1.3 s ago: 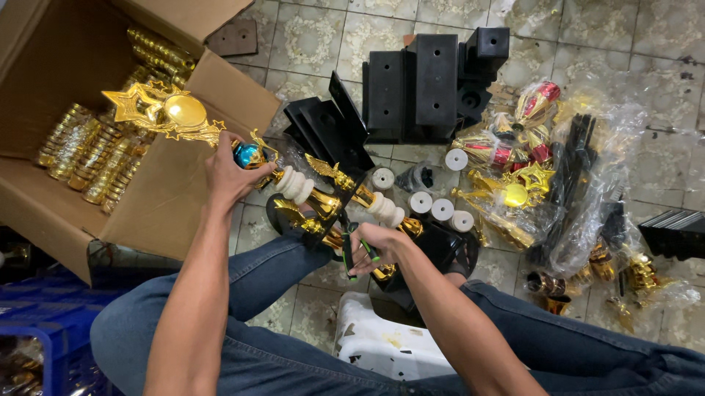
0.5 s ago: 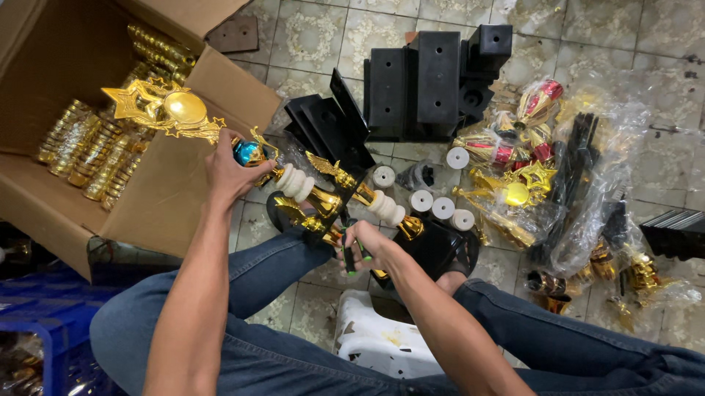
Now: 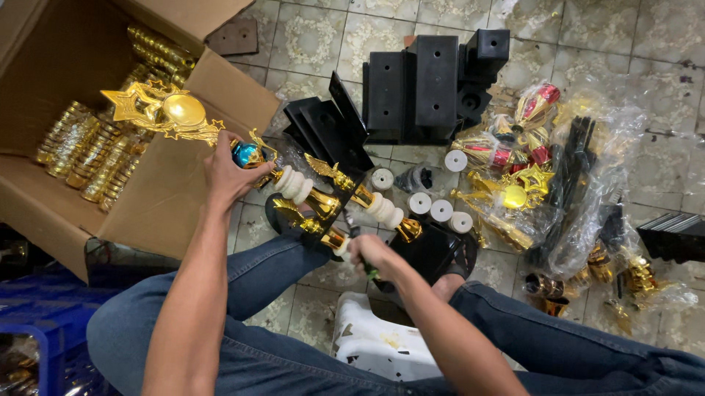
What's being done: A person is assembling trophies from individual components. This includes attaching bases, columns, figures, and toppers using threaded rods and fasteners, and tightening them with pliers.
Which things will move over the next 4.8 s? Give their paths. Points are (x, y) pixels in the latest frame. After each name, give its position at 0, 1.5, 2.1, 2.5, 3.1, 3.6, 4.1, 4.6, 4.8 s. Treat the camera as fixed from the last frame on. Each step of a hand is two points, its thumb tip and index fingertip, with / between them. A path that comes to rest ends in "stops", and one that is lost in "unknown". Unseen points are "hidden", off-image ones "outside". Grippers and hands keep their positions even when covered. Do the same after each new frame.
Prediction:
green and black pliers: (359, 244) hidden (491, 241) stops
right hand: (353, 261)/(351, 257) (420, 184)/(427, 183) (436, 185)/(436, 183) (356, 221)/(356, 218) (345, 215)/(347, 213) (347, 208)/(344, 214) (349, 207)/(342, 212) (345, 211)/(341, 224) (342, 204)/(334, 218)

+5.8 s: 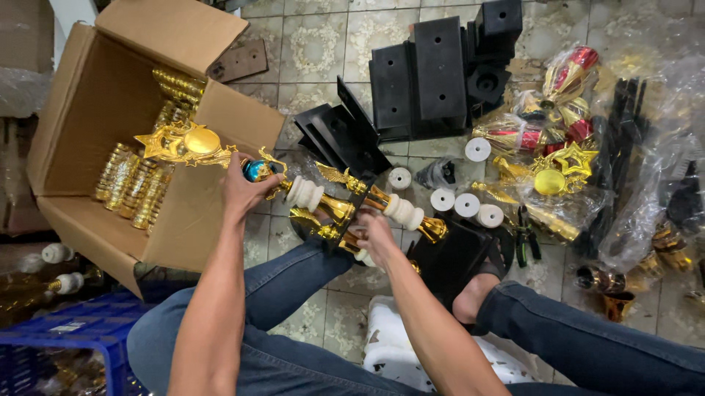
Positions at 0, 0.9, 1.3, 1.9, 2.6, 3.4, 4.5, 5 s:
right hand: (361, 217)/(362, 223) (359, 213)/(350, 229) (356, 214)/(348, 226) (358, 217)/(353, 218) (359, 219)/(351, 228) (357, 223)/(352, 229) (355, 216)/(352, 224) (344, 223)/(344, 222)

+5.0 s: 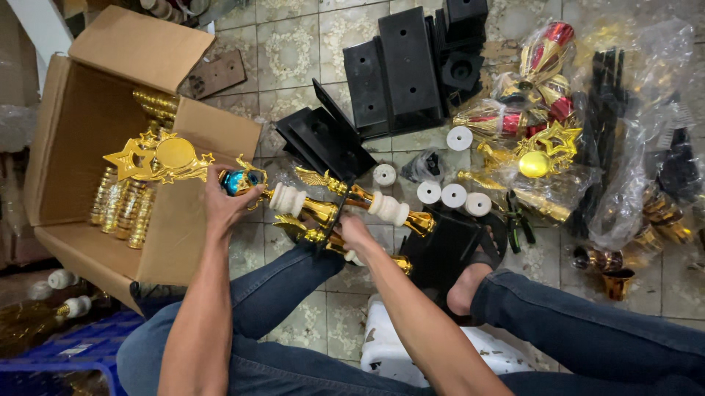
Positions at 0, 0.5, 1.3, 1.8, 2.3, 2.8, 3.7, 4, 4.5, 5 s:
right hand: (330, 224)/(332, 223) (339, 217)/(335, 227) (334, 221)/(332, 225) (337, 221)/(340, 209) (340, 215)/(338, 221) (340, 218)/(337, 225) (341, 228)/(341, 222) (342, 220)/(339, 221) (328, 237)/(337, 228) (344, 216)/(339, 223)

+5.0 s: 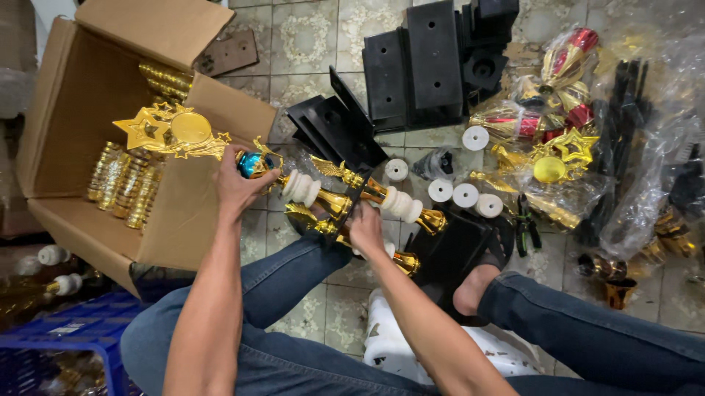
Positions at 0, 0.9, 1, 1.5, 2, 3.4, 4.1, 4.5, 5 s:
gold star-topped trophy with blue ball: (319, 196) (318, 196) (317, 197) (318, 198) (316, 209) (415, 269) (394, 299) (402, 290) (475, 252)
left hand: (283, 175)/(251, 153) (283, 174)/(250, 153) (283, 174)/(251, 151) (285, 176)/(251, 151) (275, 199)/(214, 177) (405, 347)/(376, 290) outside/(353, 319) (399, 251)/(415, 260) (420, 235)/(436, 251)
right hand: (355, 211)/(349, 218) (350, 214)/(345, 221) (351, 216)/(350, 210) (349, 215)/(346, 219) (360, 217)/(351, 213) (489, 266)/(481, 252) (432, 343)/(436, 285) (403, 369)/(402, 323) (586, 306)/(587, 261)

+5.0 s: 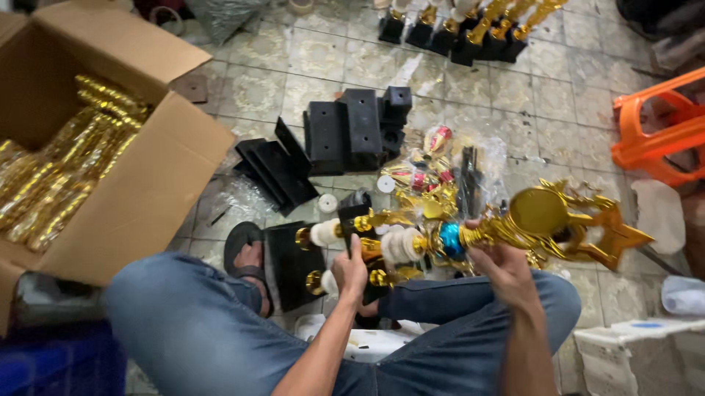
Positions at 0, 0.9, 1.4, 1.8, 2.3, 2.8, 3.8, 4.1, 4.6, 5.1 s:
gold star-topped trophy with blue ball: (399, 245) (406, 233) stops
left hand: (356, 241)/(365, 260) (367, 233)/(367, 261) stops
right hand: (468, 260)/(465, 233) (471, 226)/(472, 223) (480, 219)/(478, 205) (475, 219)/(468, 205) (460, 218)/(471, 226) (476, 226)/(469, 210) (469, 220)/(471, 211) (460, 217)/(470, 230) (473, 223)/(475, 206) (487, 223)/(484, 203)

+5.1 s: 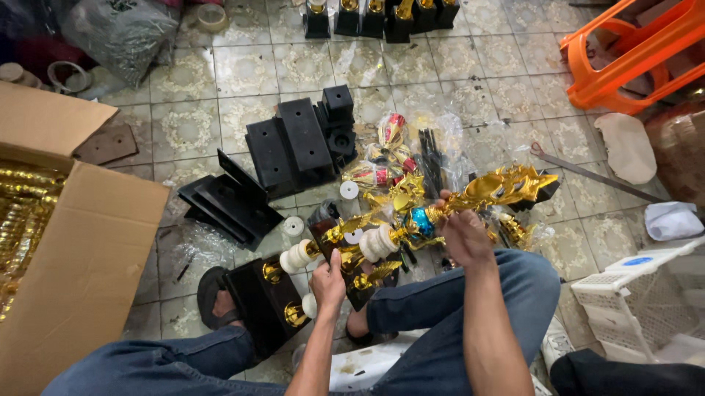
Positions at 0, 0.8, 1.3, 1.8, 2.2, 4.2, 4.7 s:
gold star-topped trophy with blue ball: (372, 244) (374, 244) (374, 243) (351, 249) (322, 226) outside outside
left hand: (335, 255)/(337, 288) (338, 255)/(338, 288) (339, 256)/(343, 285) (314, 264)/(330, 273) (312, 268)/(323, 257) unknown
right hand: (451, 218)/(445, 196) (440, 210)/(445, 215) (444, 222)/(444, 223) (381, 336)/(379, 284) (347, 282)/(337, 260) outside (264, 23)/(285, 14)

